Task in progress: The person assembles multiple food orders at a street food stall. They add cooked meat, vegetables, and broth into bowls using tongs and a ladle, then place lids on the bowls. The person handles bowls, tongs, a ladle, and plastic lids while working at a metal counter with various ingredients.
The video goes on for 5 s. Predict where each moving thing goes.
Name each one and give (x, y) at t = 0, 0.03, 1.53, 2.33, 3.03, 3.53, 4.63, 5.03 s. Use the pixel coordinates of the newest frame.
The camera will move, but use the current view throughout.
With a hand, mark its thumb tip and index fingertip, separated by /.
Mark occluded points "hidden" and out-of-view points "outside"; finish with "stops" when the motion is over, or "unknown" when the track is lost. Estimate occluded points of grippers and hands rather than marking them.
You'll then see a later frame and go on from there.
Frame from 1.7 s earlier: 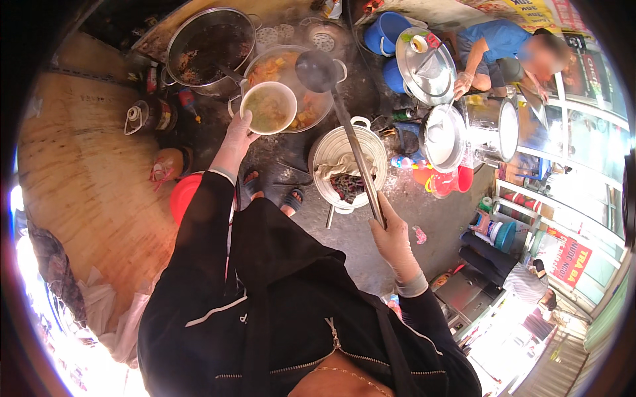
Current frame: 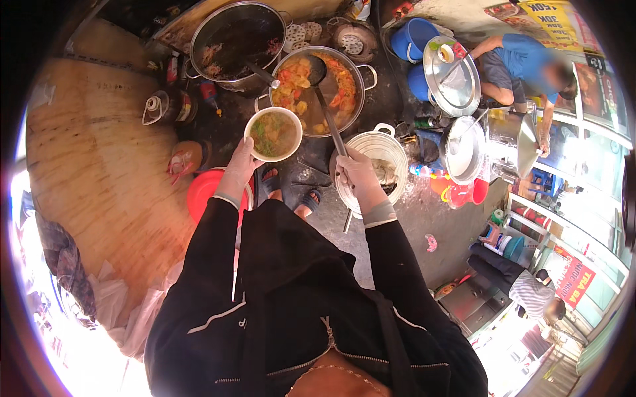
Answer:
white paper soup bowl: (273, 134) (273, 134) (303, 107) (295, 110) (271, 128) (281, 142) (440, 286) (473, 304)
long-handled metal ladle: (329, 115) (329, 115) (359, 157) (373, 134) (348, 131) (331, 137) hidden hidden
left hand: (249, 136)/(256, 131) (248, 136)/(256, 130) (286, 107)/(288, 105) (273, 112)/(280, 107) (245, 131)/(257, 121) (252, 143)/(268, 130) (452, 284)/(446, 275) (485, 297)/(478, 292)
right hand: (338, 157)/(334, 150) (340, 158)/(335, 152) (385, 254)/(392, 224) (390, 242)/(400, 213) (365, 201)/(371, 175) (334, 172)/(340, 162) (446, 307)/(446, 291) (473, 326)/(471, 313)

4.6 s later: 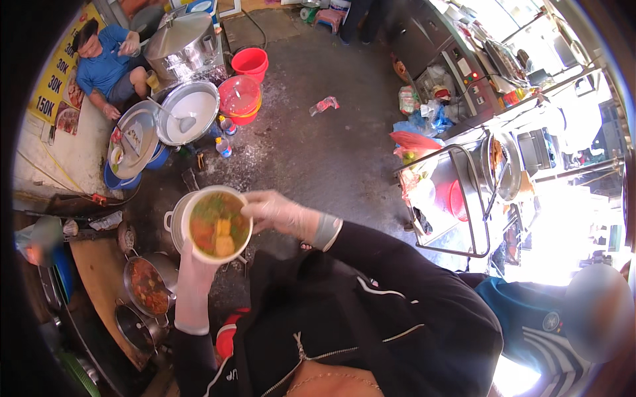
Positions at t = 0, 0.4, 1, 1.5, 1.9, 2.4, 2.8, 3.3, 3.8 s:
white paper soup bowl: (217, 224) (322, 86) (414, 25) (440, 12) (439, 9) (433, 6) (438, 10) stops
left hand: (188, 233)/(204, 216) (293, 76)/(299, 83) (405, 8)/(403, 18) outside/(429, 7) outside/(433, 4) outside/(428, 1) (435, 0)/(432, 6) (436, 1)/(434, 6) (414, 7)/(415, 9)
right hand: (244, 210)/(232, 204) (360, 80)/(342, 85) (434, 28)/(425, 29) (455, 15)/(448, 16) (452, 13)/(446, 14) (443, 9)/(440, 9) (446, 11)/(444, 12) (446, 12)/(445, 14) (425, 32)/(430, 34)

